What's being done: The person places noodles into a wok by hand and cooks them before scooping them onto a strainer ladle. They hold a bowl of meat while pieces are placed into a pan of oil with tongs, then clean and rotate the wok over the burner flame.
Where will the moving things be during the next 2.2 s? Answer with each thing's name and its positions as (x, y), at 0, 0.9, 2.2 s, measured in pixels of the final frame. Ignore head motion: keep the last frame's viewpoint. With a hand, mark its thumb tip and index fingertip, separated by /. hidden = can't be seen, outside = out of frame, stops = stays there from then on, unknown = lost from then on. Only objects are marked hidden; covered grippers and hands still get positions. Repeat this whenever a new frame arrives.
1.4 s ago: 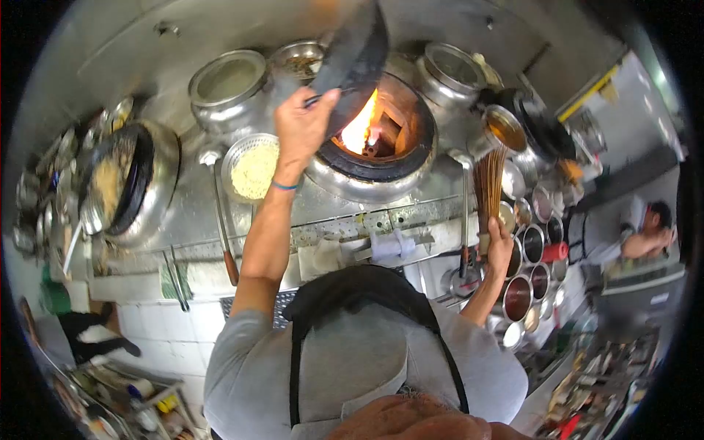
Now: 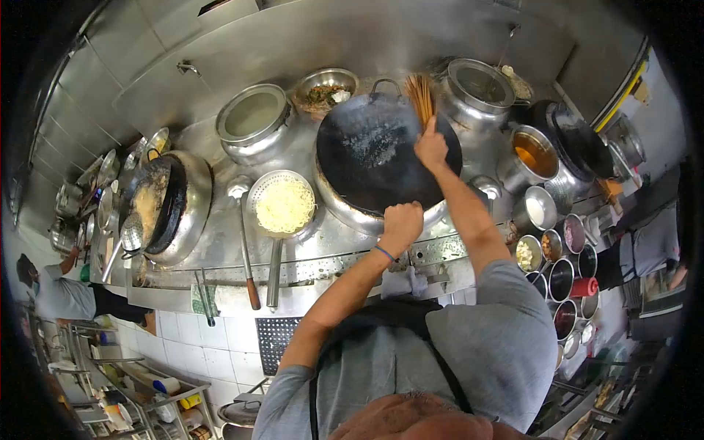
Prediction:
black wok: (385, 152) (373, 148) (370, 158)
bamboo wok brush: (422, 107) (421, 159) (482, 188)
right hand: (418, 135)/(434, 119) (422, 164)/(419, 142) (482, 215)/(492, 198)

